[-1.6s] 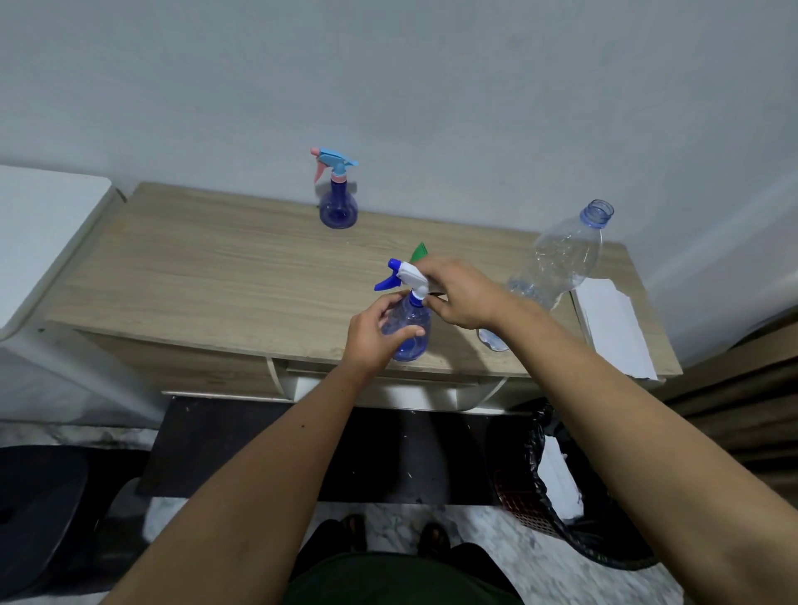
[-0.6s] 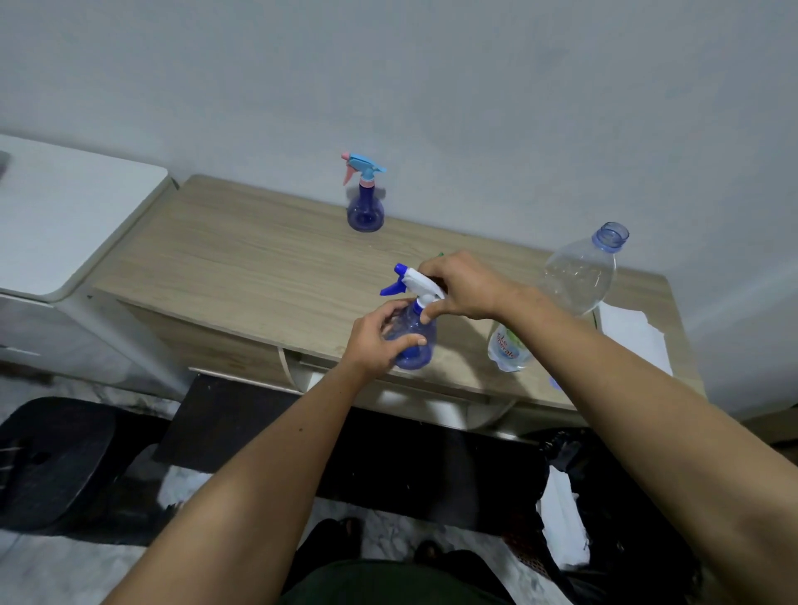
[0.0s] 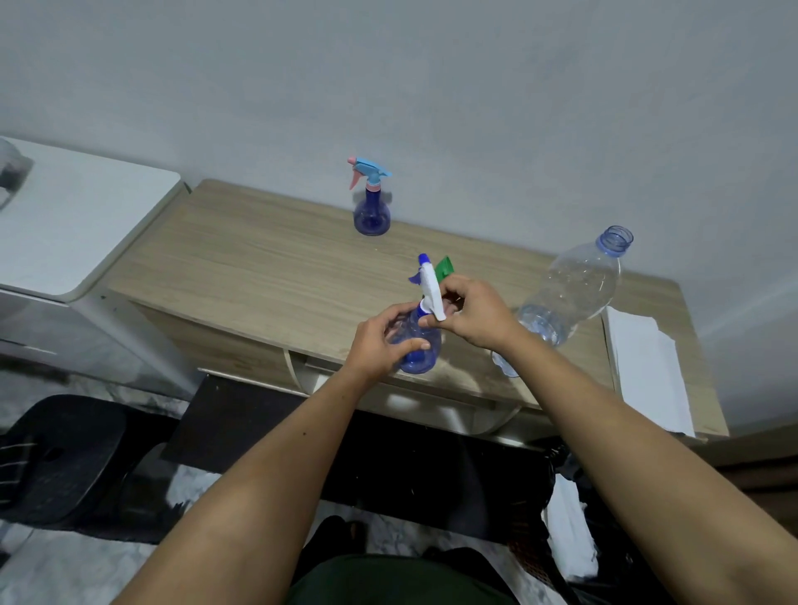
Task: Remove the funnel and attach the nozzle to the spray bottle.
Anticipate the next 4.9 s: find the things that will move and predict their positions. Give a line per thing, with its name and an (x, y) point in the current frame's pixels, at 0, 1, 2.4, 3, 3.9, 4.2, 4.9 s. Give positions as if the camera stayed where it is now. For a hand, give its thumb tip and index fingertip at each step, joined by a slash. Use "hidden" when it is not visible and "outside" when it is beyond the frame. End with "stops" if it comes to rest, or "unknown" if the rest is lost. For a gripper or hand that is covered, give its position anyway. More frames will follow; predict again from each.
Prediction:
light blue spray bottle: (419, 343) (419, 344) (421, 346) (418, 346) (416, 345) (410, 341) (394, 330)
left hand: (429, 346)/(414, 309) (430, 347)/(416, 309) (425, 351)/(415, 312) (426, 352)/(417, 312) (431, 349)/(418, 311) (409, 355)/(381, 306) (329, 328)/(315, 293)
right hand: (422, 327)/(434, 309) (426, 326)/(433, 302) (421, 325)/(424, 302) (426, 326)/(428, 303) (427, 320)/(436, 302) (415, 317)/(448, 278) (398, 302)/(411, 265)

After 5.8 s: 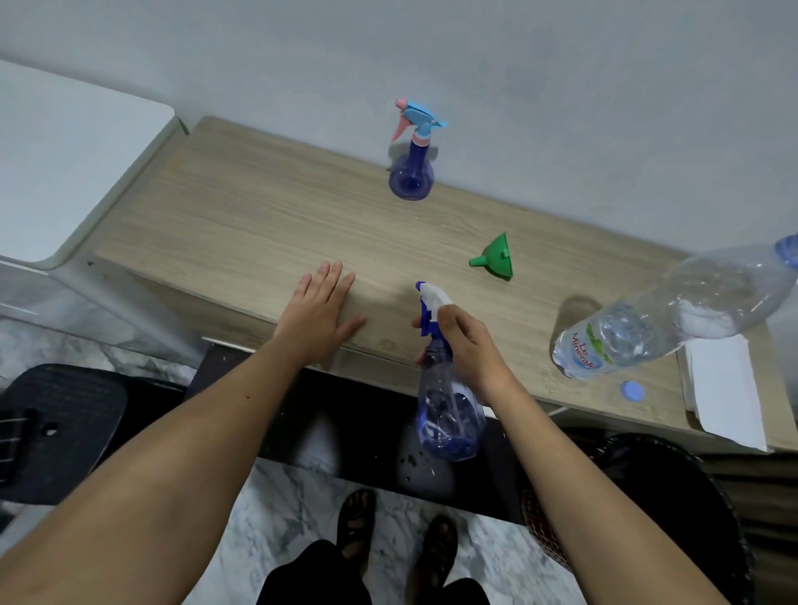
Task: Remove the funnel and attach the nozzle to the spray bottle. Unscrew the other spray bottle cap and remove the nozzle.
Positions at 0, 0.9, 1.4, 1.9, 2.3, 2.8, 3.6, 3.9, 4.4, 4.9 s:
light blue spray bottle: (448, 409) (460, 410) (463, 375) (466, 288) (472, 201) (480, 183) stops
white and blue spray nozzle: (433, 302) (436, 306) (457, 266) (479, 213) (495, 127) (502, 120) stops
dark purple spray bottle: (411, 175) (411, 175) (411, 175) (411, 175) (411, 175) (411, 175) (411, 175) (411, 175) (408, 182) (421, 269)
blue and pink spray nozzle: (419, 119) (419, 119) (419, 119) (419, 119) (419, 119) (419, 119) (419, 119) (419, 119) (419, 124) (438, 222)
left hand: (363, 316)/(346, 277) (362, 316)/(346, 276) (392, 309)/(373, 286) (468, 317)/(457, 270) (474, 230)/(462, 188) (486, 204)/(472, 171) (473, 221)/(443, 187) (423, 212)/(398, 178) (421, 197)/(397, 165) (436, 289)/(425, 250)
right hand: (438, 305)/(420, 320) (441, 309)/(429, 329) (451, 289)/(459, 286) (483, 234)/(481, 229) (499, 150)/(503, 145) (507, 137)/(512, 127) (509, 160)/(545, 144) (451, 180)/(464, 169) (413, 149)/(423, 140) (437, 251)/(441, 238)

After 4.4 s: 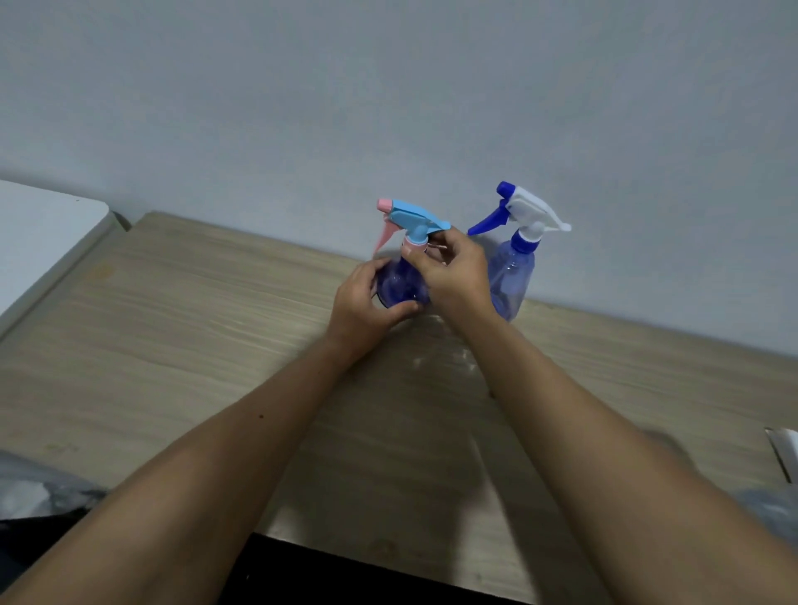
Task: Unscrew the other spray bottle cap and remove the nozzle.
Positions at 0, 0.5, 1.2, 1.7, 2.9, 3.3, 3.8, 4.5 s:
dark purple spray bottle: (401, 284) (427, 416) (521, 577) (528, 584) (516, 556) (525, 576) (523, 559) (522, 548)
blue and pink spray nozzle: (413, 220) (451, 369) (600, 599) (602, 595) (584, 572) (596, 601) outside (692, 556)
left hand: (420, 306)/(387, 262) (452, 450)/(431, 386) outside/(494, 515) outside/(518, 526) outside/(501, 513) outside/(524, 533) outside/(512, 535) outside/(504, 528)
right hand: (407, 248)/(420, 235) (450, 403)/(455, 380) (555, 599)/(599, 566) (572, 587)/(596, 574) (562, 576)/(587, 545) (562, 599)/(589, 535) (633, 581)/(721, 549) (660, 569)/(698, 524)

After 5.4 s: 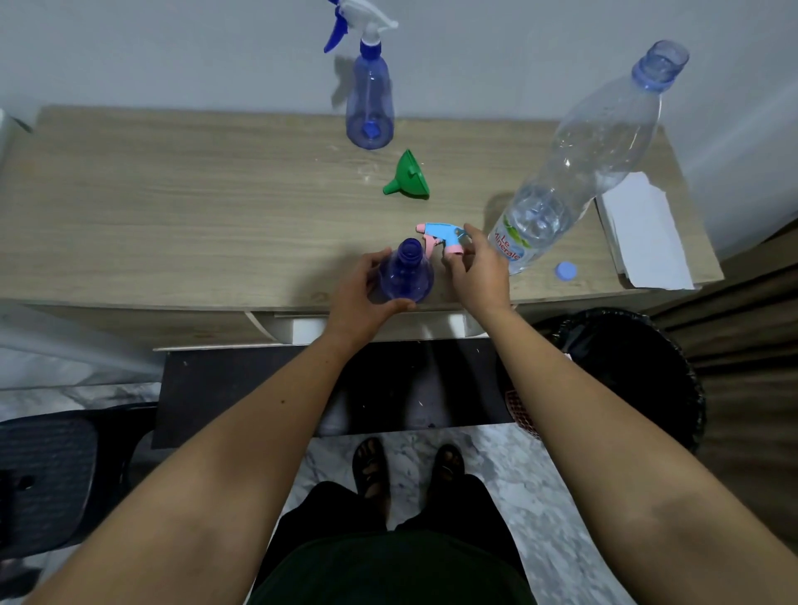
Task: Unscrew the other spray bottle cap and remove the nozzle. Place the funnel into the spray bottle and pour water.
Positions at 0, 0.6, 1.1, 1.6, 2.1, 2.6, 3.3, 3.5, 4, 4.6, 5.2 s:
green funnel: (408, 177) (408, 177) (408, 177) (407, 175) (428, 172) (429, 211) (412, 227) stops
right hand: (449, 255)/(465, 229) (452, 249)/(460, 238) (427, 202)/(439, 182) (414, 192)/(417, 184) (442, 196)/(442, 187) (443, 239)/(443, 227) (422, 258)/(422, 248) (425, 258)/(424, 247) (427, 264)/(427, 256) (496, 240)/(529, 220) (527, 197)/(612, 156)

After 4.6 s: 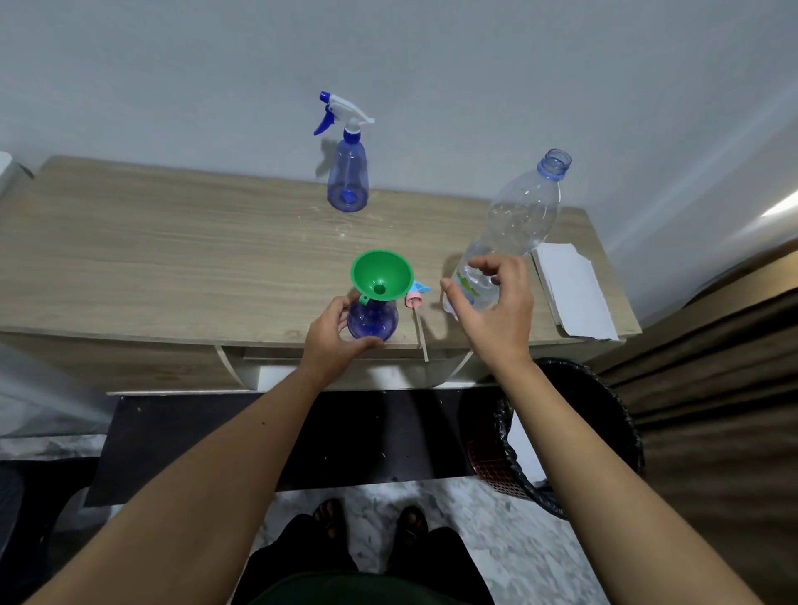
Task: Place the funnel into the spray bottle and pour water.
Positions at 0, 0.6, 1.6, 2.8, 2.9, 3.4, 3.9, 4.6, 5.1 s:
large clear water bottle: (509, 231) (510, 237) (510, 307) (513, 389) (514, 389) (513, 386) (523, 385) (505, 379) (507, 309)
right hand: (448, 282)/(474, 268) (473, 252)/(537, 225) (488, 293)/(511, 253) (474, 354)/(478, 321) (473, 354)/(476, 320) (468, 351)/(470, 317) (475, 347)/(477, 319) (469, 352)/(471, 308) (482, 317)/(523, 260)

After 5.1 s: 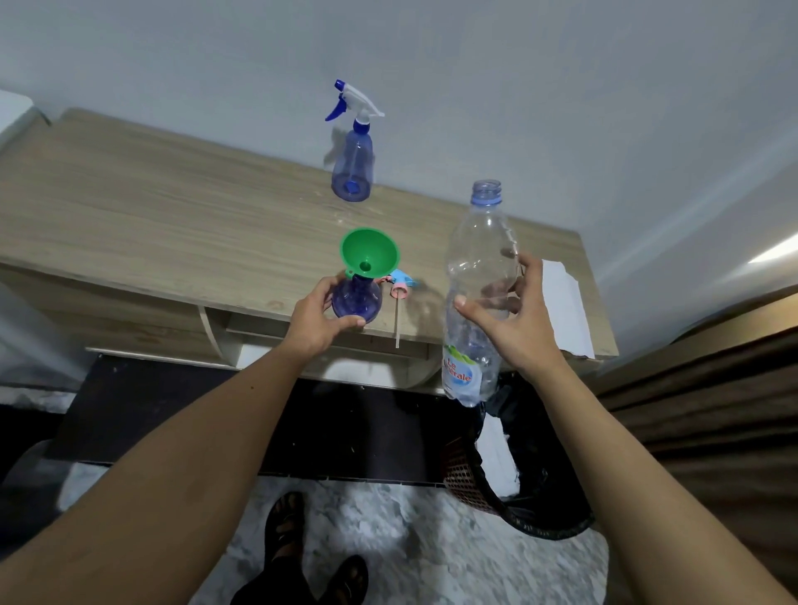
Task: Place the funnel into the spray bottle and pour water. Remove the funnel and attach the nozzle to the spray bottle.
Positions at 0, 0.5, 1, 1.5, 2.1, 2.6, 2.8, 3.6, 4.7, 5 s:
blue and pink spray nozzle: (400, 281) (400, 281) (400, 281) (400, 281) (400, 281) (400, 281) (400, 281) (385, 267) (409, 273) (411, 264)
green funnel: (369, 253) (369, 253) (369, 253) (369, 253) (370, 254) (398, 217) (394, 222) (382, 238) stops
large clear water bottle: (479, 293) (503, 235) (499, 219) stops
right hand: (456, 302)/(503, 254) (477, 241)/(532, 221) (470, 231)/(527, 208) (468, 268)/(509, 252) (386, 286)/(386, 274) (419, 237)/(420, 233) (411, 240)/(413, 237) (393, 262)/(398, 257) (406, 286)/(415, 297) (417, 292)/(420, 284)

